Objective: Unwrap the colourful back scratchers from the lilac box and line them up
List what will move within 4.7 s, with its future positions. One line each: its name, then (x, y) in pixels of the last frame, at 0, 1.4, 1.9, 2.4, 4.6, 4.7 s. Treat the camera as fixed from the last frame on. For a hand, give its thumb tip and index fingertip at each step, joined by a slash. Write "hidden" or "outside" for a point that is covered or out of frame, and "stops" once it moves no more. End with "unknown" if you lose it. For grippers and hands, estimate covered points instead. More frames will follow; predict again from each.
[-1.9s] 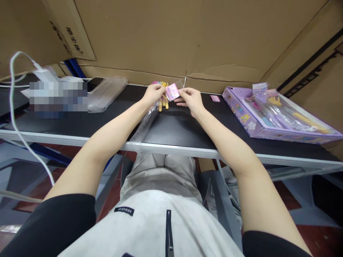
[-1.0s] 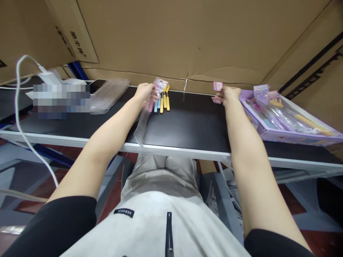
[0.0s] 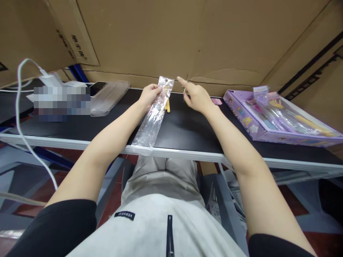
clear plastic sleeve: (154, 116) (113, 93) (116, 91) hidden (109, 97) (109, 97)
left hand: (161, 88)/(160, 90) (131, 96)/(120, 91) (135, 97)/(116, 93) unknown
right hand: (185, 94)/(178, 79) (189, 108)/(190, 91) (189, 108)/(190, 97) (189, 108)/(188, 103) unknown

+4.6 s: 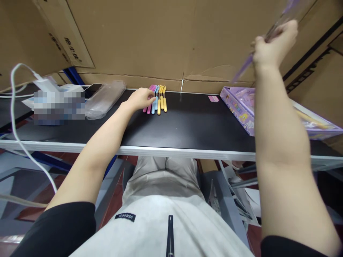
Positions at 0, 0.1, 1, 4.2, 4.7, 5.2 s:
lilac back scratcher: hidden (258, 35) (198, 90) (142, 85) (147, 94) (147, 95)
clear plastic sleeve: hidden (260, 33) (208, 87) (206, 88) stops
left hand: (153, 99)/(153, 101) (157, 96)/(158, 97) (171, 97)/(167, 98) (145, 89)/(147, 84) (148, 110)/(151, 107) (152, 107)/(152, 105)

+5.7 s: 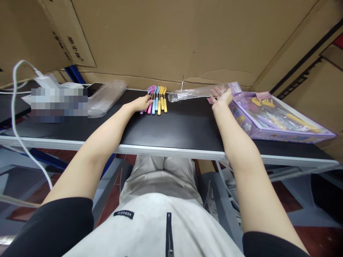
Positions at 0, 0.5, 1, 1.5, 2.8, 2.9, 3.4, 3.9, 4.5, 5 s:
clear plastic sleeve: (203, 93) (193, 103) (180, 126) (173, 134) (153, 127) (149, 129) (146, 129) (147, 129) (149, 129) (145, 117)
lilac label card: (234, 88) (219, 84) (176, 90) (172, 95) (171, 97) (170, 96) (169, 94) (169, 94) (171, 90) (212, 94)
left hand: (152, 101)/(152, 101) (156, 97)/(157, 94) (173, 92)/(170, 96) (171, 101)/(167, 101) (164, 102)/(165, 101) (163, 102)/(164, 101) (162, 99)/(163, 99) (161, 94)/(160, 98) (157, 93)/(158, 98) (148, 91)/(146, 90)
right hand: (229, 88)/(218, 84) (213, 87)/(210, 87) (175, 94)/(180, 96) (172, 98)/(175, 97) (173, 94)/(179, 96) (173, 94)/(178, 96) (172, 95)/(176, 97) (172, 95)/(174, 98) (174, 89)/(175, 93) (217, 95)/(215, 92)

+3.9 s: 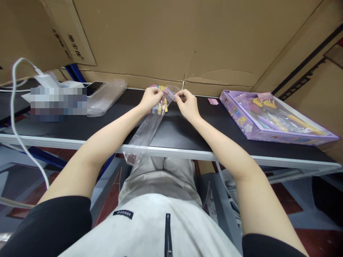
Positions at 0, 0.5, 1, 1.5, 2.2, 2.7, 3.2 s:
clear plastic sleeve: (147, 128) (149, 129) (145, 116) (147, 117) (147, 118) (149, 114) (155, 104)
lilac label card: (169, 94) (171, 89) (213, 94) (212, 97) (211, 100) stops
left hand: (162, 94)/(161, 98) (157, 92)/(158, 97) (148, 90)/(147, 89) (151, 92)/(150, 91) (153, 93)/(152, 92) (155, 87)/(154, 90) (168, 90)/(162, 82)
right hand: (173, 95)/(174, 98) (175, 89)/(176, 93) (218, 95)/(217, 92) unknown

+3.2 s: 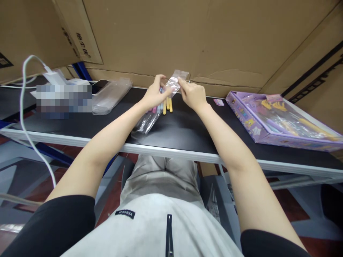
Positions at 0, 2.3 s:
clear plastic sleeve: (160, 104) (116, 96)
left hand: (173, 90)/(168, 82) (120, 99)/(122, 94)
right hand: (179, 89)/(176, 80) (199, 100)/(195, 95)

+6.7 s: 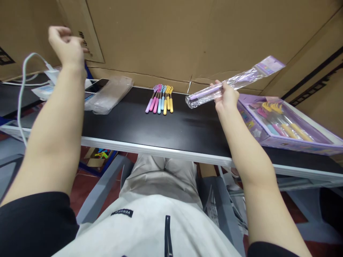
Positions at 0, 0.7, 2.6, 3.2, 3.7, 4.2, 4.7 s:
lilac back scratcher: (223, 86) (202, 96) (149, 99) stops
clear plastic sleeve: (235, 83) (211, 94) (205, 95) (195, 117) (190, 132) (172, 135) (156, 129)
lilac label card: (270, 66) (237, 84) (237, 93) (210, 88) (186, 93) (177, 95) (178, 95)
left hand: (123, 53)/(117, 62) (178, 107)/(178, 108) (147, 108)/(147, 105) (150, 105)/(145, 104) (183, 95)/(179, 103) (175, 98)/(172, 103) (173, 97)/(169, 102)
right hand: (224, 81)/(224, 79) (203, 89)/(203, 90) (237, 88)/(226, 85) (207, 89)/(209, 92) (185, 92)/(193, 96) (177, 95)/(179, 95) (179, 91)/(186, 96)

